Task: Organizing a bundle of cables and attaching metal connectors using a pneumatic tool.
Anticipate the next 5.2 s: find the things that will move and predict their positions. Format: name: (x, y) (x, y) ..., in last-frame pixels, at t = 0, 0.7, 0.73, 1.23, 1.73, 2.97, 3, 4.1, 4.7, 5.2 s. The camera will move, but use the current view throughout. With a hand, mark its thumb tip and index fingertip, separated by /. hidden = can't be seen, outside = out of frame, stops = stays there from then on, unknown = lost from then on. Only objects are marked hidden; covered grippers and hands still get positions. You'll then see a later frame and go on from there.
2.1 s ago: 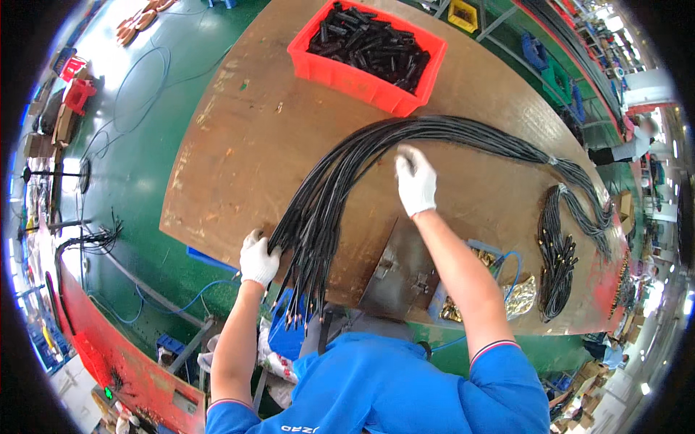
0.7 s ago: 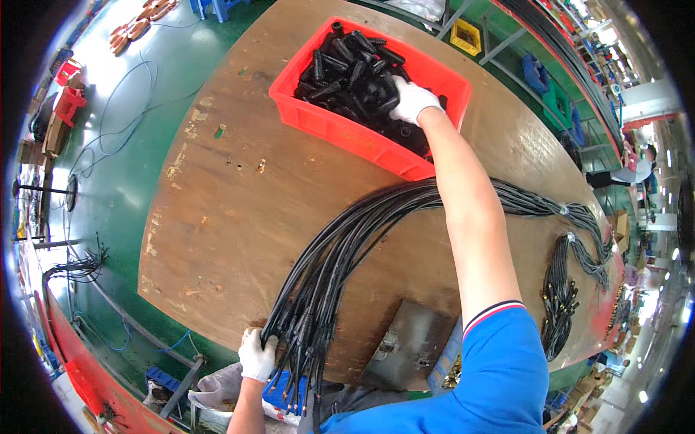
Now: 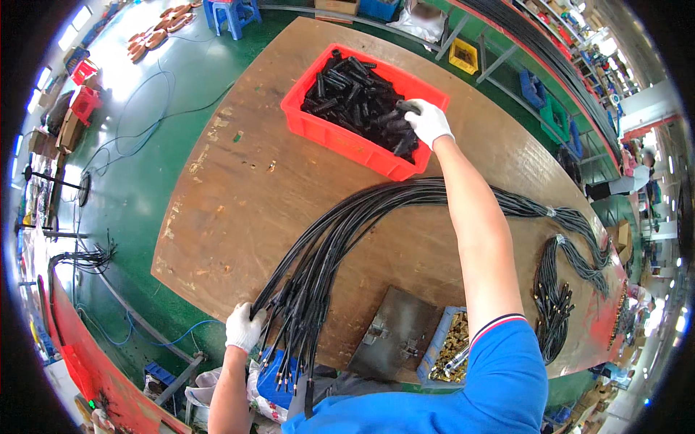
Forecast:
long bundle of black cables: (375, 201) (355, 214) (355, 214) (347, 229) (352, 228) (332, 244) (333, 243) (333, 238) (337, 237) (332, 242)
handful of black rubber sleeves: (404, 114) (374, 253) (368, 265) (331, 321) (324, 340) (328, 379) (327, 377) (297, 318) (320, 329) (320, 365)
left hand: (262, 312)/(254, 312) (283, 318)/(283, 327) (285, 319)/(285, 327) (309, 328)/(314, 321) (298, 326)/(303, 321) (305, 331)/(305, 325) (306, 332)/(305, 326) (280, 313)/(278, 328) (277, 310)/(289, 327) (293, 324)/(299, 324)
right hand: (406, 115)/(407, 104) (383, 240)/(374, 236) (376, 254)/(368, 248) (323, 320)/(326, 315) (309, 351)/(308, 336) (315, 393)/(311, 376) (314, 390)/(310, 374) (301, 322)/(304, 307) (314, 325)/(312, 321) (310, 371)/(309, 360)

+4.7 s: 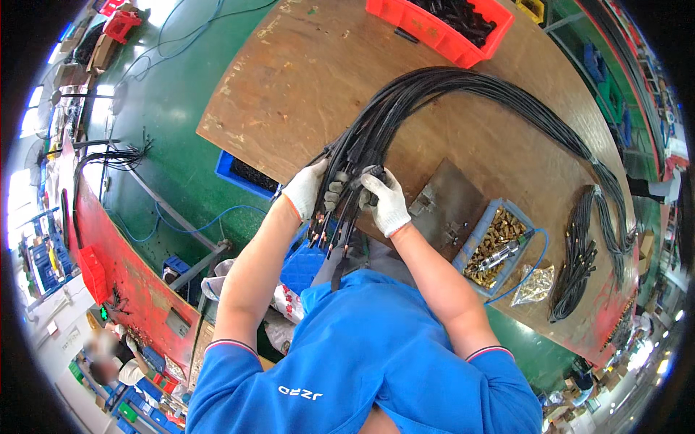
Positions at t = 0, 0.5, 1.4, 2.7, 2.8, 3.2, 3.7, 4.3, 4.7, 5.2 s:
long bundle of black cables: (406, 91) (401, 94) (397, 96) (389, 98) (391, 98) (392, 98) (390, 95) (395, 95) (397, 93) (405, 83)
handful of black rubber sleeves: (371, 182) (363, 223) (358, 251) (363, 242) (363, 243) (361, 238) (364, 225) (343, 205) (349, 176) hidden
left hand: (330, 158)/(340, 175) (345, 172)/(349, 176) (356, 177)/(351, 183) (351, 168)/(350, 176) (350, 168)/(350, 175) (349, 164)/(350, 169) (346, 165)/(347, 168) (346, 173)/(344, 172) (338, 168)/(343, 171) (323, 179)/(316, 186)
right hand: (366, 176)/(365, 172) (352, 227)/(352, 218) (347, 253)/(345, 251) (355, 249)/(355, 231) (355, 253)/(355, 237) (354, 250)/(353, 236) (359, 231)/(359, 217) (331, 211)/(330, 201) (342, 164)/(353, 160) (372, 103)/(378, 100)

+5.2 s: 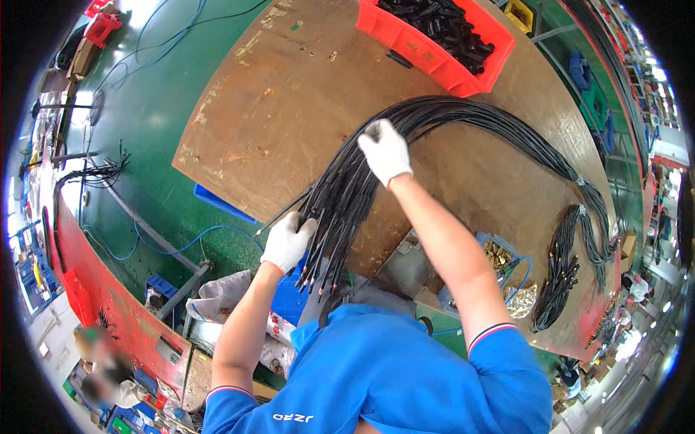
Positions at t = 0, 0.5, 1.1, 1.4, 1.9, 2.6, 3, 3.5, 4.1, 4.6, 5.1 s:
long bundle of black cables: (402, 116) (387, 126) (398, 118) (401, 127) (411, 138) (403, 133) (397, 129) (413, 117) (417, 107) (387, 93) (401, 85)
single black rubber sleeve: (399, 59) (401, 59) (394, 198) (382, 257) (386, 288) (346, 238) (342, 198) hidden hidden hidden hidden
left hand: (313, 222)/(305, 225) (305, 216)/(307, 211) (326, 219)/(329, 227) (347, 218)/(348, 229) (367, 222)/(367, 226) (347, 249)/(346, 235) (323, 267)/(320, 249) (301, 210)/(282, 191) (326, 235)/(289, 196) (303, 228)/(276, 194) (298, 225)/(275, 192)
right hand: (364, 137)/(371, 133) (400, 65)/(409, 58) (384, 209)/(387, 190) (390, 266)/(389, 256) (390, 295)/(393, 286) (338, 241)/(346, 234) (339, 188)/(347, 187) (375, 220)/(381, 214) (333, 245)/(336, 239) (379, 303)/(377, 301) (393, 234)/(404, 223)

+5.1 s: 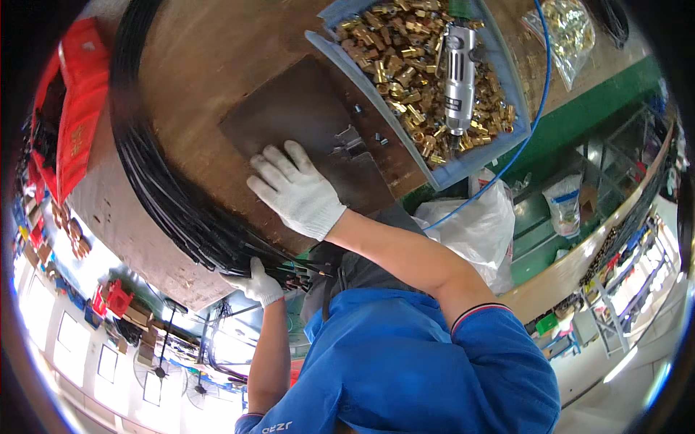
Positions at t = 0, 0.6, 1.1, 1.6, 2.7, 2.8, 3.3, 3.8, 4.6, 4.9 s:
long bundle of black cables: (130, 119) (112, 145) (108, 137) (139, 146) (180, 244) (177, 233) (181, 233) (188, 256) (167, 229) (174, 241)
left hand: (253, 260)/(219, 268) (231, 273)/(223, 268) (236, 289)/(222, 280) (251, 251)/(214, 254) (305, 239)/(312, 237) (305, 242)/(312, 243) (305, 253)/(317, 254) (321, 267)/(322, 259) (299, 248)/(308, 238) (318, 249)/(324, 248)
right hand: (270, 198)/(256, 181) (370, 236)/(368, 230) (412, 231)/(409, 225) (410, 142)/(408, 136) (297, 245)/(301, 236) (292, 248)/(294, 238) (279, 240)/(280, 233) (292, 249)/(313, 230) (292, 247)/(278, 242) (294, 245)/(281, 245)

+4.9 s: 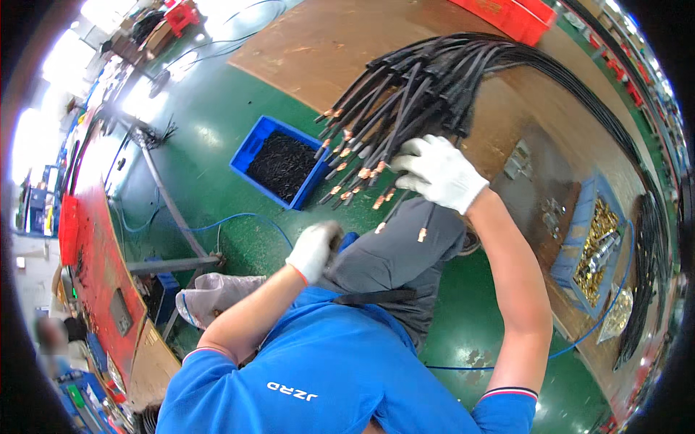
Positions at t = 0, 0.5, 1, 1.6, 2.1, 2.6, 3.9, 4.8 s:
long bundle of black cables: (494, 52) (484, 48) (479, 49) (489, 46) (494, 49) (494, 49) (476, 49) (467, 48)
left hand: (338, 233)/(334, 241) (320, 163)/(315, 151) (380, 181)/(359, 191) (365, 164)/(362, 162) (394, 150)/(375, 153) (337, 174)/(332, 191) (360, 190)/(365, 213) (354, 188)/(354, 209)
right hand: (403, 185)/(400, 168) (405, 152)/(384, 132) (401, 154)/(397, 145) (419, 152)/(400, 134) (409, 143)/(397, 133) (408, 149)/(393, 139) (396, 161)/(381, 155) (392, 158)/(368, 154)

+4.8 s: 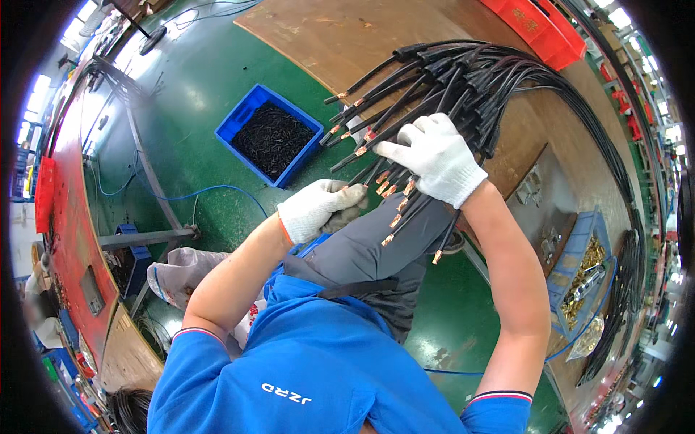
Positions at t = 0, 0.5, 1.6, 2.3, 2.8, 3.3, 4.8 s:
long bundle of black cables: (516, 67) (523, 68) (530, 71) (523, 64) (521, 63) (516, 60) (528, 66)
left hand: (365, 186)/(361, 207) (307, 201)/(310, 215) (333, 180)/(313, 183) (340, 173)/(338, 188) (251, 112)/(256, 124) (355, 140)/(353, 151) (342, 128)/(331, 133)
right hand: (410, 160)/(386, 152) (405, 162)/(390, 158) (408, 164)/(391, 149) (405, 162)/(395, 149) (410, 164)/(394, 150) (383, 129)/(379, 113) (377, 111)/(371, 103)

